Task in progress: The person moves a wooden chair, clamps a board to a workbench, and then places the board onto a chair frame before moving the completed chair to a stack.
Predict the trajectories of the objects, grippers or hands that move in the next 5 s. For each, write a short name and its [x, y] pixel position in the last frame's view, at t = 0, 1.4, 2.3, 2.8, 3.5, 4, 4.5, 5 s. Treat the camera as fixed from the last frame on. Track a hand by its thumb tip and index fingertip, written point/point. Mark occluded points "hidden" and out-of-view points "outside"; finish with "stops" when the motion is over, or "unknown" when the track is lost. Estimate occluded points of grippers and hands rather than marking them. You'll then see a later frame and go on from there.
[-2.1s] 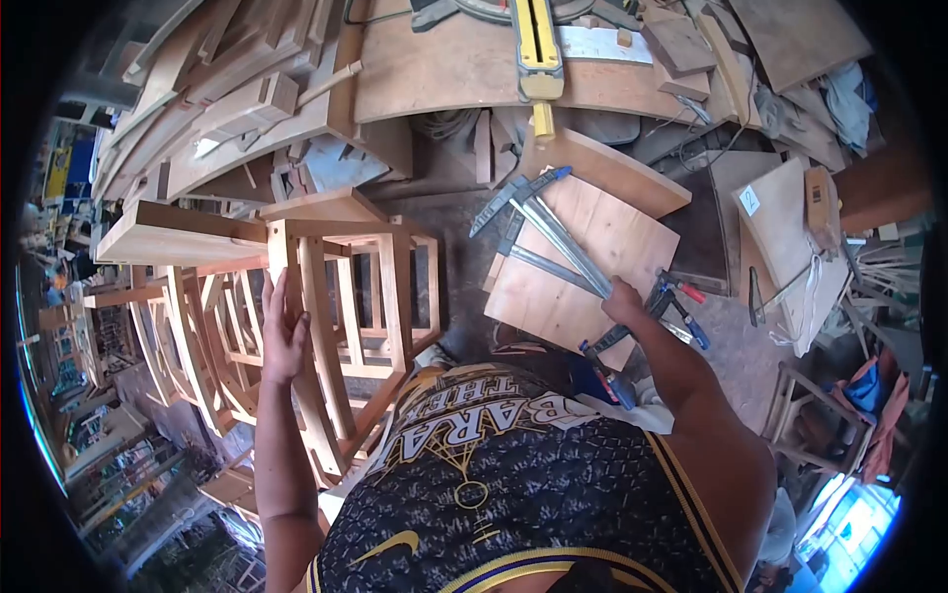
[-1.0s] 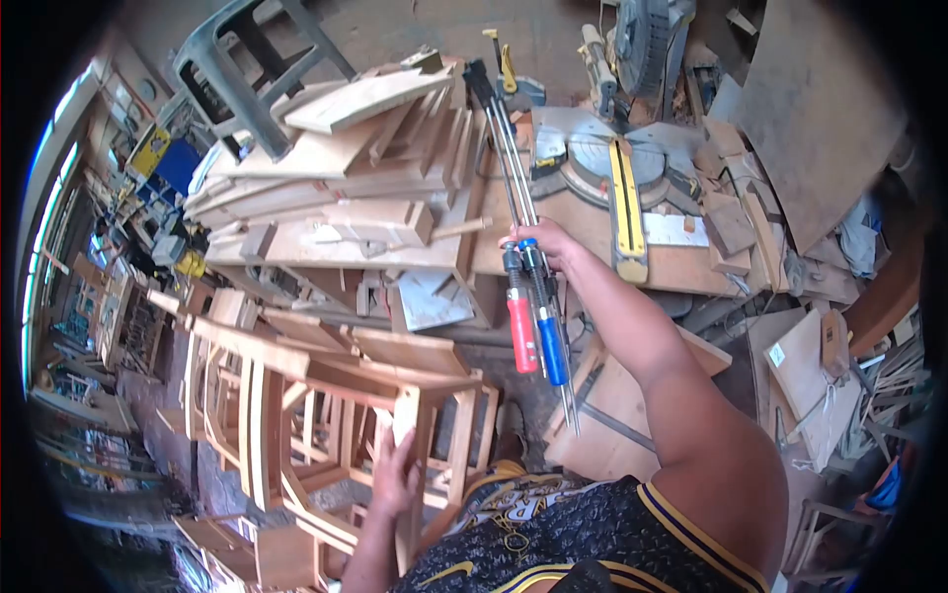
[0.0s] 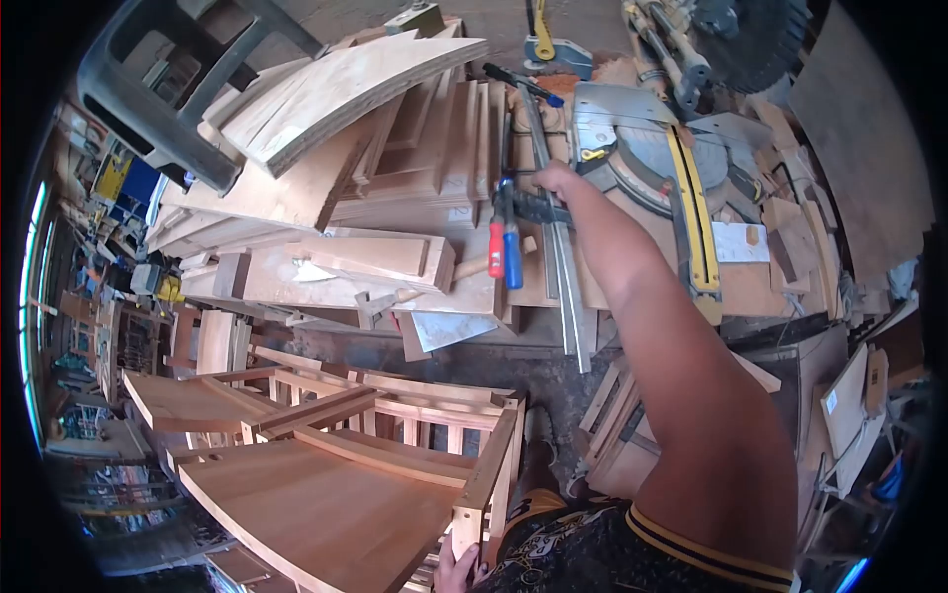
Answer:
bunch of bar clamps with red and blue handles: [533, 211] [578, 234] stops
single red-handled bar clamp: [646, 442] [639, 435] [579, 273] [583, 289] stops
knotty wooden seat board: [637, 457] [637, 457] [637, 457] [637, 457] [651, 430] [652, 445] [699, 502] outside
left hand: [487, 562]/[473, 545] [612, 551]/[607, 529] [536, 155]/[531, 151] [665, 239]/[653, 212] [646, 442]/[630, 441] [650, 442]/[627, 440] [701, 476]/[679, 467] [743, 571]/[729, 570]
right hand: [530, 181]/[538, 183] [694, 496]/[690, 488] [577, 344]/[576, 327] [678, 431]/[680, 415] [711, 495]/[714, 493] [716, 494]/[703, 499] [716, 586]/[702, 590] outside

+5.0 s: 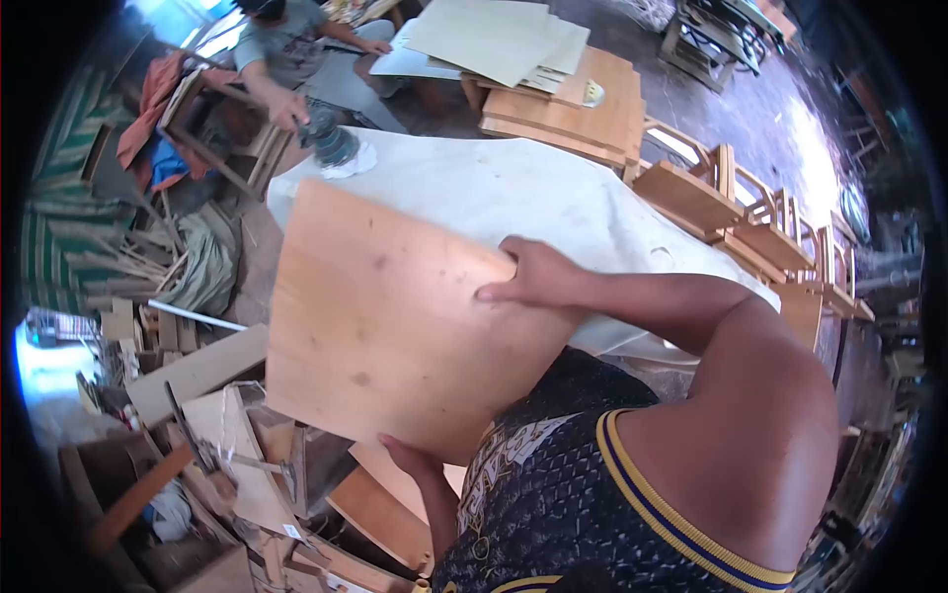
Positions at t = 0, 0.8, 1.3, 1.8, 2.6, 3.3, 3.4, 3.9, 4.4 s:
knotty wooden seat board: [407, 323] [567, 154] [565, 177] [563, 177] [617, 269] stops
wooden seat board with a pinkish stripe: [397, 477] [397, 477] [397, 477] [397, 477] [397, 477] [419, 501] [422, 495] stops
left hand: [379, 440]/[394, 413] [489, 124]/[470, 139] [488, 149]/[473, 165] [491, 165]/[463, 164] [463, 493]/[456, 504] [459, 503]/[466, 495] [461, 497]/[469, 491] [469, 503]/[479, 495] [484, 511]/[496, 507]
right hand: [485, 300]/[508, 262] [643, 191]/[636, 212] [633, 218]/[637, 239] [629, 231]/[647, 247] [402, 424]/[397, 411] [396, 430]/[386, 411] [394, 428]/[399, 413] [397, 422]/[404, 405] [418, 422]/[424, 404]

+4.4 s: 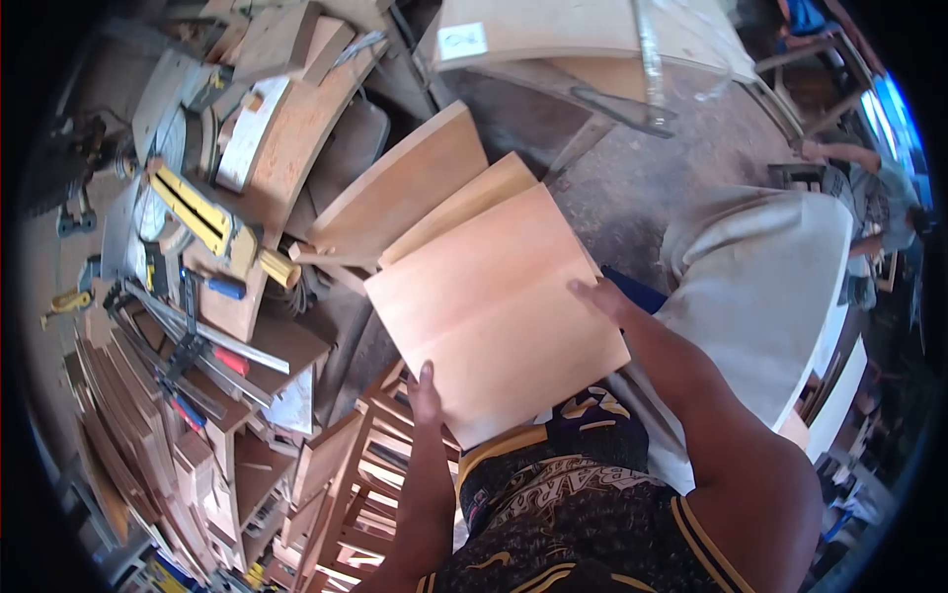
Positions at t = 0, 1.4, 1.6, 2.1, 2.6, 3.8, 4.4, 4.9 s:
wooden seat board with a pinkish stripe: [496, 311] [779, 530] [777, 517] [776, 511] [779, 512] [793, 537] stops
wooden seat board with yellowish stripes: [459, 205] [459, 205] [459, 205] [459, 205] [459, 205] [459, 205] [514, 276] [516, 279]
left hand: [429, 368]/[420, 364] [828, 469]/[820, 443] [821, 448]/[813, 423] [815, 443]/[804, 424] [812, 446]/[798, 428] [459, 345]/[438, 327] [431, 312]/[424, 315] [427, 292]/[428, 300]
right hand: [574, 289]/[580, 286] [738, 568]/[729, 553] [737, 557]/[728, 541] [735, 552]/[719, 540] [723, 549]/[717, 537] [669, 395]/[688, 353] [533, 207]/[550, 198] [539, 216]/[546, 218]

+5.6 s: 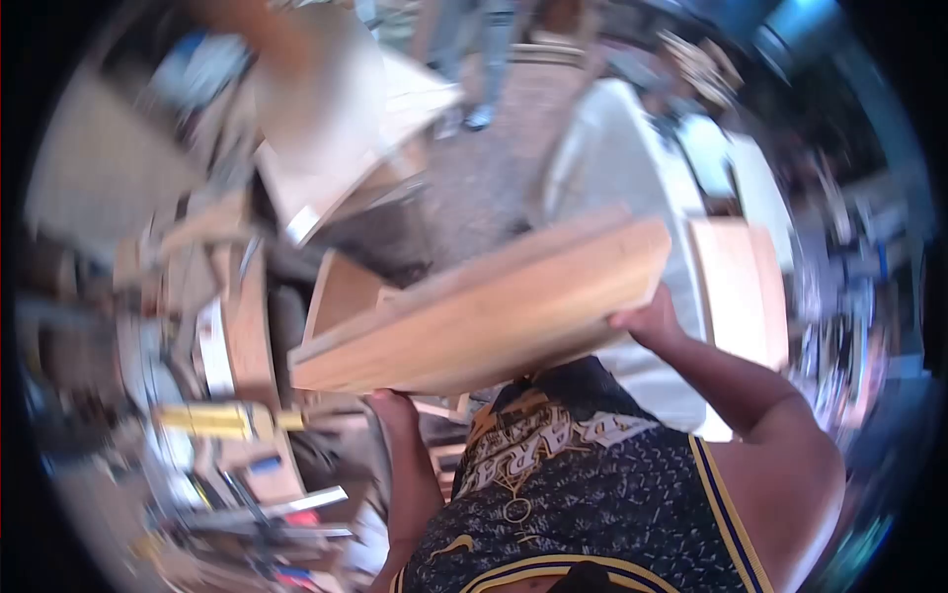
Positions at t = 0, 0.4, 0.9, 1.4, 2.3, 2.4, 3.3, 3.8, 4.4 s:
wooden seat board with yellowish stripes: [481, 319] [761, 232] [751, 294] [745, 306] [723, 274] [723, 274] hidden hidden hidden
wooden chair frame with a side panel: [348, 294] [348, 294] [348, 294] [348, 294] [348, 294] [348, 294] [363, 344] [368, 347] [364, 359]
left hand: [375, 388]/[381, 361] [707, 64]/[669, 61] [768, 213]/[749, 201] [755, 235]/[740, 226] [410, 412]/[399, 409] [414, 431]/[405, 429] [315, 389]/[309, 393] [353, 421]/[346, 431] [282, 512]/[282, 502]
right hand: [609, 315]/[609, 274] [831, 277]/[800, 266] [803, 347]/[791, 342] [785, 359]/[776, 366] [558, 281]/[543, 252] [511, 312]/[496, 289] [434, 319]/[442, 313] [471, 305]/[473, 301] [476, 302]/[474, 294]

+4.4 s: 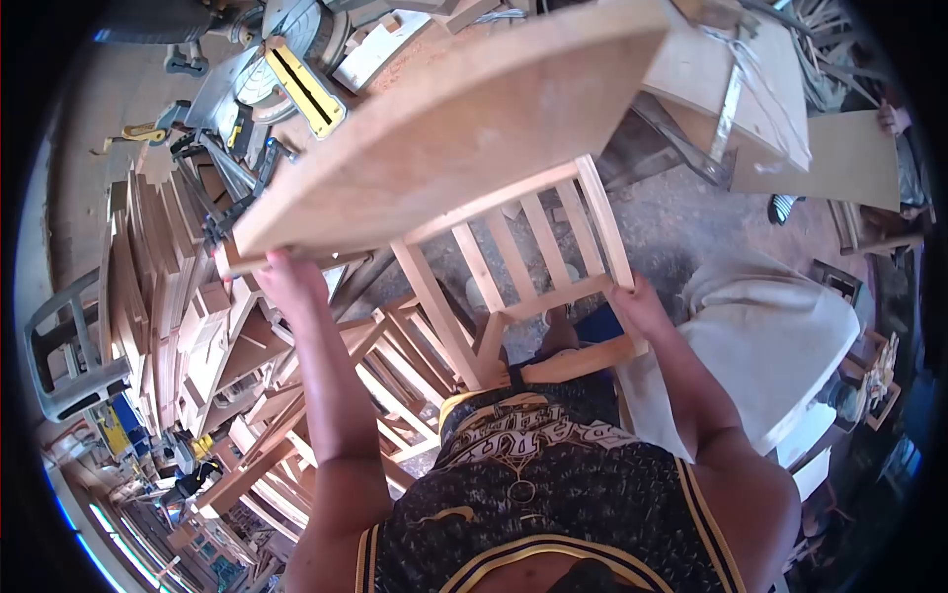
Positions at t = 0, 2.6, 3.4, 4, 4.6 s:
wooden chair frame with a side panel: [496, 222] hidden [59, 171] [71, 345] hidden

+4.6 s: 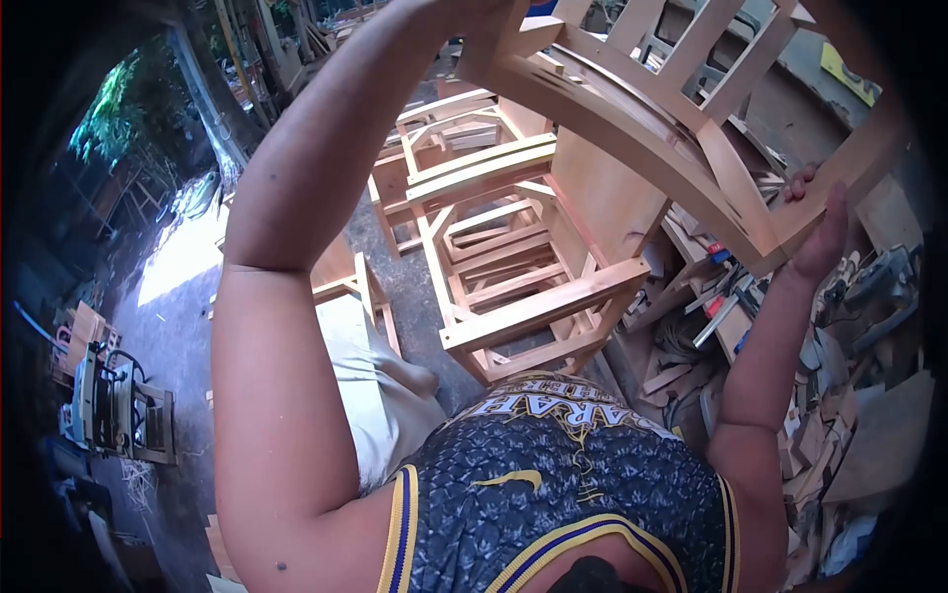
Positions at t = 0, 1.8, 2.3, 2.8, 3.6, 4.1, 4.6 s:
wooden chair frame with a side panel: hidden [330, 36] [309, 45] [321, 37] [357, 2] [363, 10] outside
stacked wooden armchair frames: [533, 245] [533, 245] [524, 244] [563, 234] [559, 208] [568, 206] [567, 201]

